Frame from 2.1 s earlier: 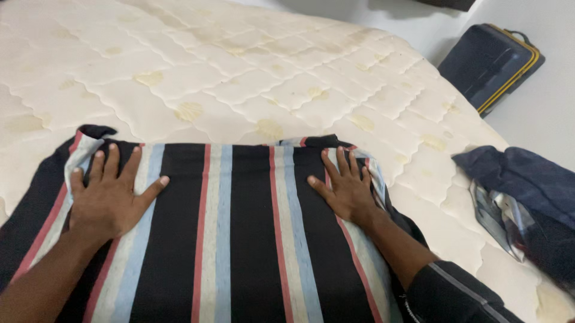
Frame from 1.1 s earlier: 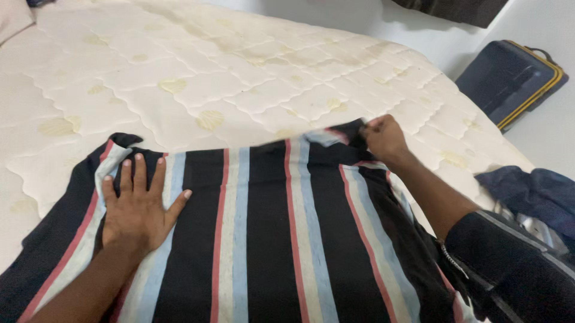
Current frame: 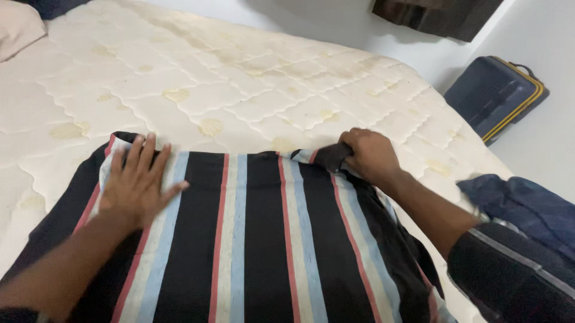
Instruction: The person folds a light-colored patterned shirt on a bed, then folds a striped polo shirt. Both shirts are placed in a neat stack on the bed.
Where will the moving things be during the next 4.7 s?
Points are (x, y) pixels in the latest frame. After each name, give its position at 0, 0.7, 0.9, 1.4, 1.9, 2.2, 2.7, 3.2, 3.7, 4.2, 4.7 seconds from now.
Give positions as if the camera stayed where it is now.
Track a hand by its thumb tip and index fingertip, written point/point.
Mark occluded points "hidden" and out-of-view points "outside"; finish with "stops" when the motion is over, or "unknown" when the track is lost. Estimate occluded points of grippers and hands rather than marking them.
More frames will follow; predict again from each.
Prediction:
black striped polo shirt: (243, 260) (240, 278) (246, 291) (244, 318) outside outside (239, 316) (234, 311) outside outside (248, 322)
left hand: (181, 182)/(166, 144) (102, 187)/(100, 176) (79, 204)/(89, 192) (70, 236)/(74, 208) (62, 229)/(53, 215) (42, 236)/(36, 218) (70, 200)/(52, 177) (24, 190)/(25, 194) (129, 219)/(126, 193) (37, 205)/(30, 212) (27, 217)/(42, 194)
right hand: (345, 153)/(345, 145) (368, 226)/(368, 210) (378, 250)/(371, 228) (389, 260)/(392, 253) (423, 301)/(421, 280) outside/(437, 318) (399, 215)/(408, 201) (403, 218)/(410, 216) (328, 246)/(338, 210) (346, 252)/(361, 215) (344, 251)/(359, 214)

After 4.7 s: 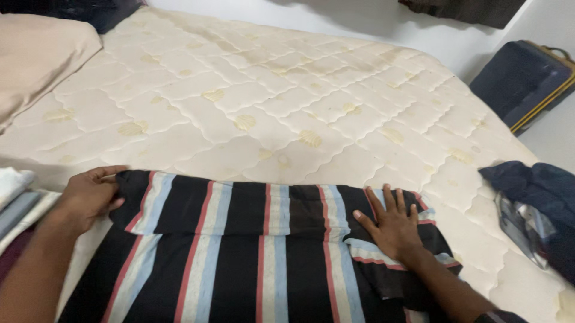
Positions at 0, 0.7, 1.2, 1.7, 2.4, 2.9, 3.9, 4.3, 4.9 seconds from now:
black striped polo shirt: (279, 269) (274, 264) (266, 265) (278, 272) (279, 280) (277, 287) (280, 307) outside outside
left hand: (119, 189)/(126, 173) (122, 183)/(128, 170) (115, 186)/(105, 180) (219, 213)/(201, 185) (179, 209)/(174, 184) (227, 208)/(208, 180) (357, 228)/(345, 211) outside outside
right hand: (356, 217)/(369, 188) (352, 215)/(368, 186) (351, 217)/(365, 190) (336, 235)/(349, 203) (347, 244)/(366, 211) (360, 252)/(368, 216) (406, 236)/(402, 197) outside outside

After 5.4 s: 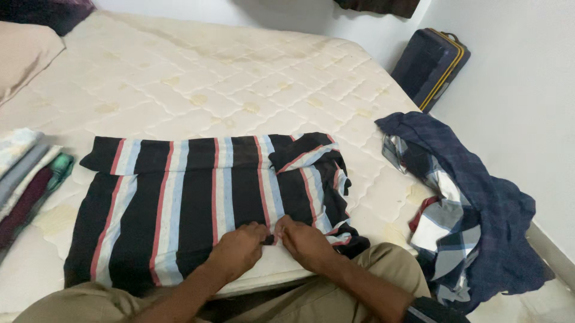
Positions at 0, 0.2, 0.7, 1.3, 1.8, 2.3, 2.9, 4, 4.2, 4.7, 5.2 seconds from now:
black striped polo shirt: (220, 202) (219, 201) (219, 200) (216, 197) (220, 191) (221, 185) (222, 187) (225, 183) stops
left hand: (260, 249)/(264, 237) (257, 242)/(254, 231) (271, 247)/(262, 237) (244, 248)/(258, 237) (211, 216)/(213, 213) (216, 202)/(219, 198) (217, 205)/(217, 202) (206, 209)/(194, 202) (176, 222)/(178, 208) (153, 216)/(150, 217) (105, 196)/(105, 196)
right hand: (279, 234)/(279, 226) (276, 257)/(279, 231) (333, 226)/(324, 209) (355, 204)/(350, 201) (327, 162)/(321, 156) (321, 158)/(324, 143) (310, 161)/(312, 159) (215, 223)/(213, 197) (215, 222)/(215, 196) (199, 205)/(207, 205) (207, 188)/(213, 188)

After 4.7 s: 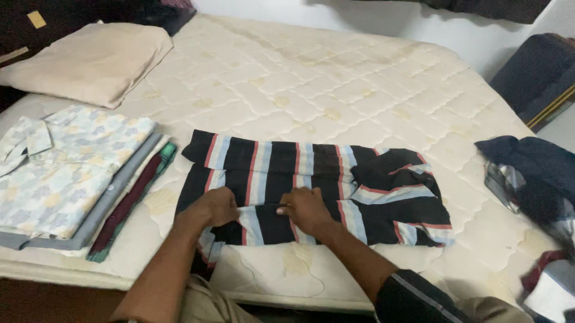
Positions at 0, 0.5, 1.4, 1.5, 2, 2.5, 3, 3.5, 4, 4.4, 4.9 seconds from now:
left hand: (235, 215)/(231, 215) (197, 190)/(196, 190) (178, 188)/(174, 185) (175, 184)/(171, 181) (196, 209)/(176, 199) (170, 188)/(180, 184) (187, 199)/(178, 209) (170, 198)/(156, 188) (207, 178)/(208, 177) (212, 187)/(211, 169) (269, 180)/(276, 169)
right hand: (277, 211)/(284, 212) (286, 195)/(291, 195) (286, 177)/(288, 178) (287, 178)/(291, 178) (272, 187)/(274, 175) (210, 232)/(207, 200) (215, 219)/(211, 202) (299, 187)/(293, 179) (310, 201)/(314, 199) (326, 206)/(326, 196) (362, 205)/(364, 183)

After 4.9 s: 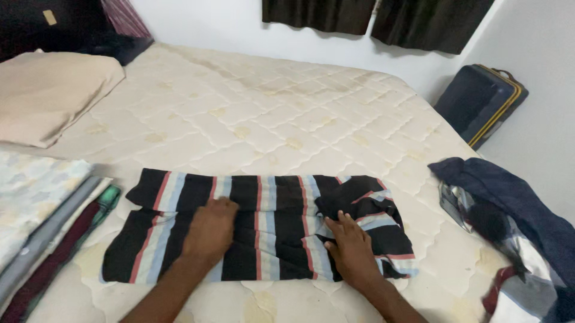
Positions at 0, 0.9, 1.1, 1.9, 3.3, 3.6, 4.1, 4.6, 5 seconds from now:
left hand: (225, 224)/(233, 211) (338, 202)/(332, 203) (345, 202)/(339, 201) (349, 229)/(356, 222) (392, 197)/(386, 193) (367, 241)/(351, 211) (370, 230)/(354, 218) (368, 234)/(381, 226) (356, 242)/(365, 228)
right hand: (328, 244)/(328, 219) (359, 230)/(355, 227) (371, 220)/(361, 224) (407, 207)/(375, 225) (393, 208)/(374, 218) (395, 207)/(368, 209) (391, 208)/(374, 207) (393, 205)/(376, 223) (389, 219)/(380, 225)

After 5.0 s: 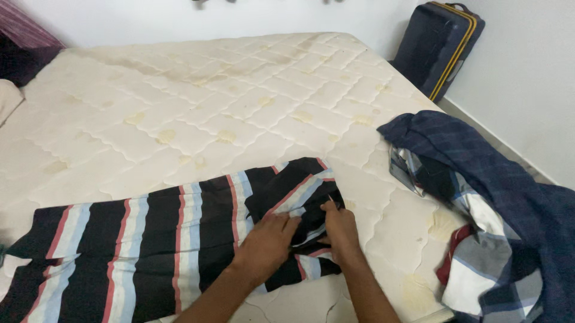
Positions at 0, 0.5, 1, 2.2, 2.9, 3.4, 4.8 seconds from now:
left hand: (286, 240)/(295, 222) (255, 244)/(264, 235) (304, 282)/(300, 263) (302, 290)/(309, 277) (139, 273)/(131, 241) (100, 253)/(103, 250) (28, 287)/outside
right hand: (325, 204)/(320, 211) (324, 208)/(324, 214) (330, 220)/(346, 218) (367, 250)/(374, 235) (225, 273)/(232, 241) (248, 226)/(248, 220) (35, 266)/(46, 260)

